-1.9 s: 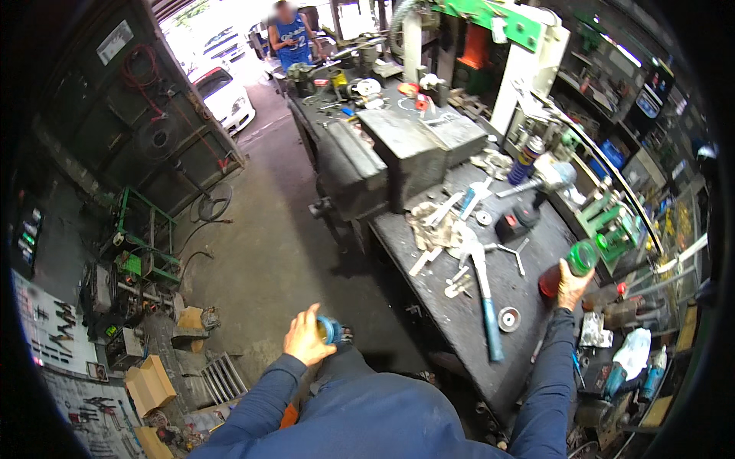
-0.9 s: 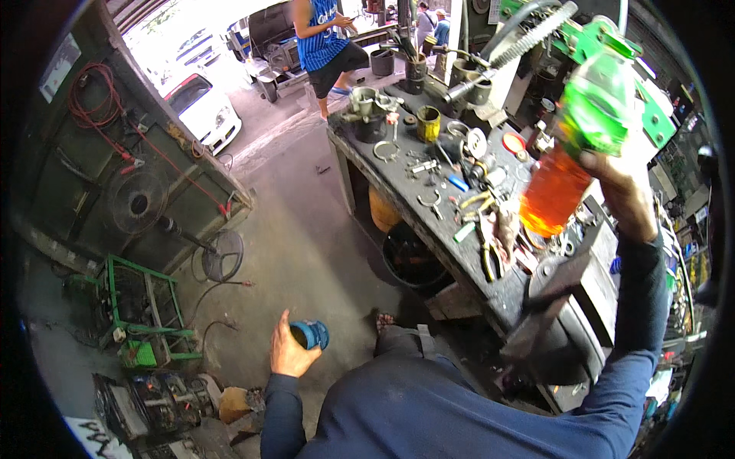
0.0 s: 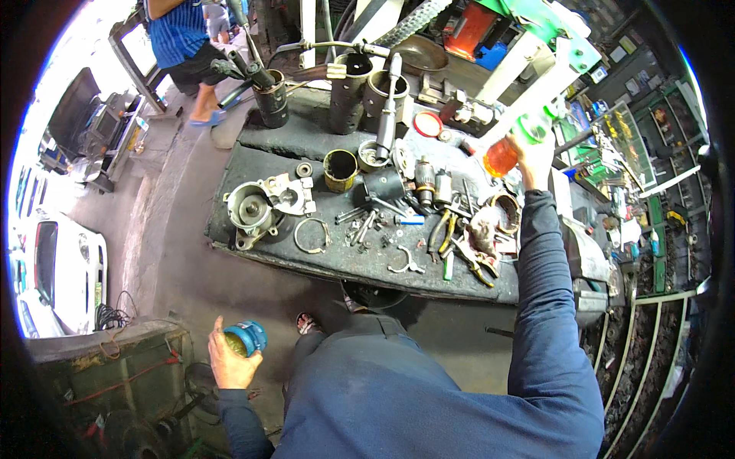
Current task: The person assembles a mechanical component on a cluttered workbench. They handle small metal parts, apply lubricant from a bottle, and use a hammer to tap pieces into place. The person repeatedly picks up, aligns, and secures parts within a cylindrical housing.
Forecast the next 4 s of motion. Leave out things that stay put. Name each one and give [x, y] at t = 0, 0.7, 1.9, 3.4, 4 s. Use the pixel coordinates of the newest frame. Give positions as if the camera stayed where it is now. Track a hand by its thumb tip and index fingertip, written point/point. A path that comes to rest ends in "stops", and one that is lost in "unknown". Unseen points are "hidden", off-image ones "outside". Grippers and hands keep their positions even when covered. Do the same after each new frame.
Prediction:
green plastic bottle of red oil: [520, 139] [523, 171] [362, 174] [285, 172] [260, 165]
blue grease tub: [245, 339] [456, 148] [441, 138] stops
left hand: [256, 353]/[220, 317] [459, 170]/[459, 115] [272, 304]/[260, 275] [217, 264]/[219, 244] [217, 265]/[219, 245]
right hand: [511, 135]/[535, 122] [509, 175]/[523, 167] [406, 182]/[363, 142] [326, 161]/[305, 137] [301, 147]/[275, 129]

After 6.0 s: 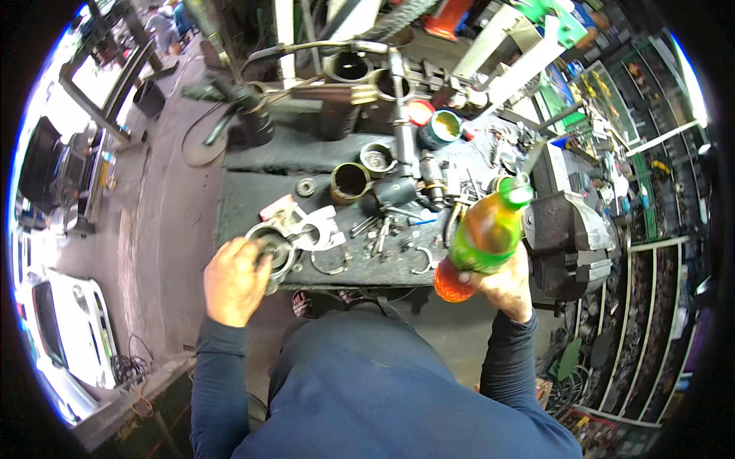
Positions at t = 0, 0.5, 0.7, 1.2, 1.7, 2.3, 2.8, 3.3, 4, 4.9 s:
green plastic bottle of red oil: [482, 241] [516, 141] [500, 147] stops
forked metal lever: [426, 263] [426, 263] [426, 263] [426, 263] [424, 260] [439, 242] [446, 121] [450, 119] [451, 103] [321, 247]
left hand: [265, 257]/[259, 242] [260, 254]/[256, 245] [262, 254]/[256, 247] [261, 254]/[256, 246] [241, 284]/[232, 264] [260, 297]/[255, 278] [287, 290]/[283, 271] [287, 299]/[279, 281] [292, 316]/[285, 300] [279, 255]/[273, 241]
right hand: [458, 274]/[476, 216] [504, 139]/[528, 131] [490, 143]/[511, 135] [496, 163]/[519, 155] [432, 268]/[435, 259] [442, 255]/[444, 243] [443, 125]/[448, 132] [449, 125]/[450, 133] [446, 119]/[451, 115] [334, 263]/[337, 244]

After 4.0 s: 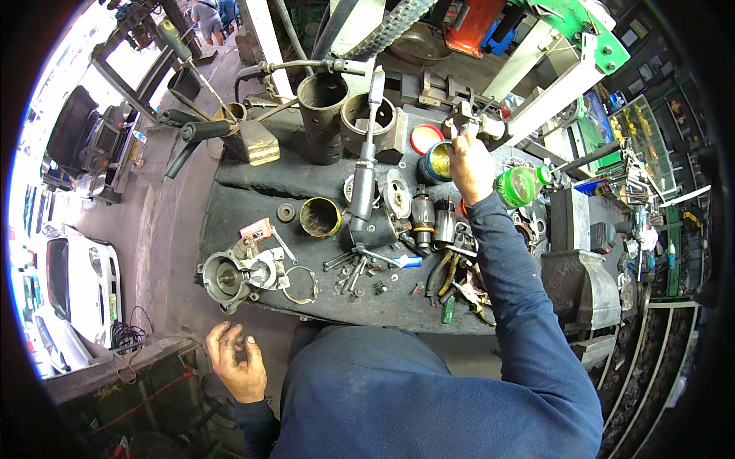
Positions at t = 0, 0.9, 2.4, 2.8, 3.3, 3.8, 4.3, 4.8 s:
forked metal lever: [454, 133] [269, 289] [246, 287] [247, 281] [255, 273] stops
left hand: [247, 341]/[240, 327] [240, 285]/[235, 271] [233, 285]/[229, 274] [232, 286]/[229, 275] [232, 284]/[226, 274] [233, 285]/[228, 273] [232, 284]/[227, 271] [247, 310]/[212, 250]
right hand: [451, 150]/[456, 146] [282, 304]/[288, 287] [247, 301]/[262, 291] [255, 291]/[263, 285] [265, 283]/[262, 269] [284, 288]/[271, 269] [286, 282]/[271, 266] [364, 296]/[361, 282]

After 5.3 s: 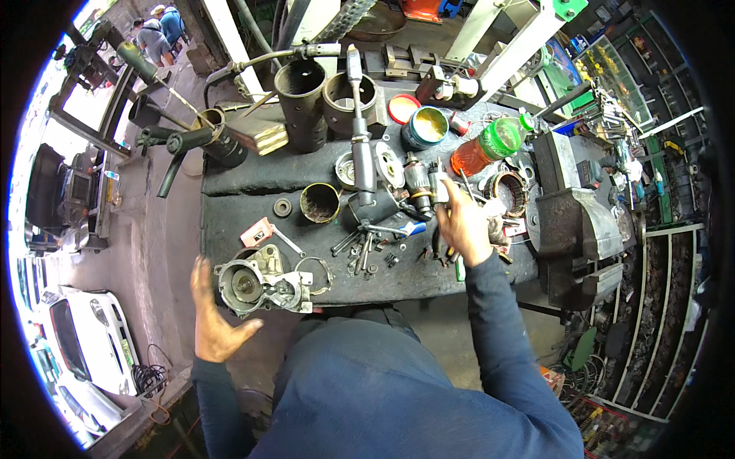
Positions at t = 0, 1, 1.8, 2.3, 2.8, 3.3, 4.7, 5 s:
small black spring with rubber block: [392, 259] [392, 259] [392, 259] hidden hidden hidden [417, 286] [409, 280]
left hand: [257, 318]/[203, 262] [279, 361]/[272, 360] [272, 359]/[270, 359] [257, 336]/[255, 334] [262, 349]/[260, 347] [263, 351]/[259, 349] [364, 280]/[362, 267] [368, 277]/[364, 270]
right hand: [438, 208]/[444, 181] [432, 227]/[407, 177] [322, 328]/[304, 277] [309, 307]/[303, 282] [323, 301]/[295, 286] [306, 292]/[304, 282] [413, 292]/[413, 275] [402, 291]/[397, 270]

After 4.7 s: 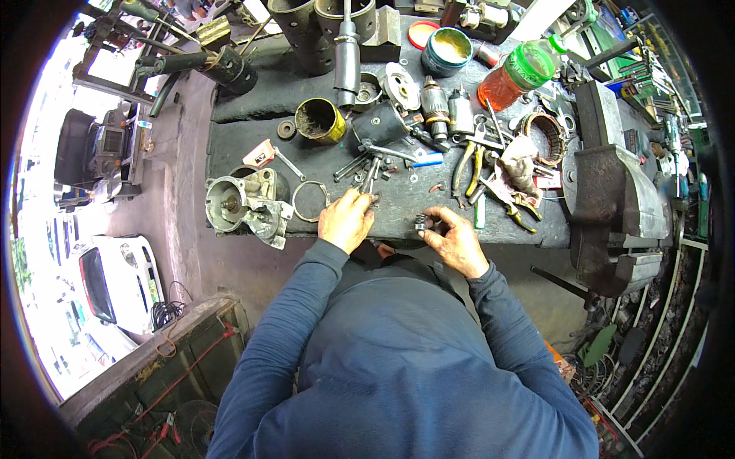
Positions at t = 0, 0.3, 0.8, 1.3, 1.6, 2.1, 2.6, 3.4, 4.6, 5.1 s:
small black spring with rubber block: [424, 225] [412, 215] [379, 217] [365, 221] [340, 221] [260, 220] [249, 215] [253, 215] [250, 215] [244, 215]
left hand: [371, 215]/[370, 200] [372, 210]/[369, 202] [367, 220]/[363, 208] [354, 228]/[353, 219] [335, 236]/[335, 218] [236, 261]/[227, 236] [242, 231]/[232, 209] [261, 227]/[259, 208] [267, 235]/[248, 202] [207, 217]/[191, 196]
right hand: [423, 234]/[425, 215] [408, 229]/[406, 205] [389, 232]/[375, 202] [377, 236]/[371, 209] [357, 235]/[354, 204] [290, 228]/[298, 212] [273, 224]/[282, 209] [280, 227]/[276, 204] [410, 212]/[415, 204] [399, 198]/[400, 193]

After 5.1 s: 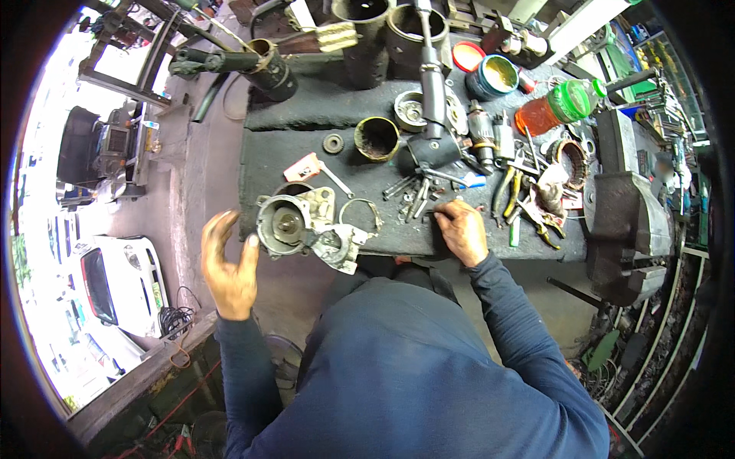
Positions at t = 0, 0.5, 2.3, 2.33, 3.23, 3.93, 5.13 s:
small steel gear: [333, 143] [339, 144] [291, 268] [292, 267] [276, 268] [289, 222] [278, 223]
left hand: [255, 235]/[234, 211] [329, 158]/[340, 132] [263, 282]/[274, 260] [266, 281]/[275, 259] [269, 285]/[273, 265] [298, 241]/[270, 195] [285, 239]/[254, 181]
right hand: [440, 216]/[441, 211] [461, 237]/[464, 244] [361, 288]/[322, 238] [349, 297]/[309, 247] [335, 288]/[297, 267] [424, 237]/[415, 218] [506, 95]/[503, 89]

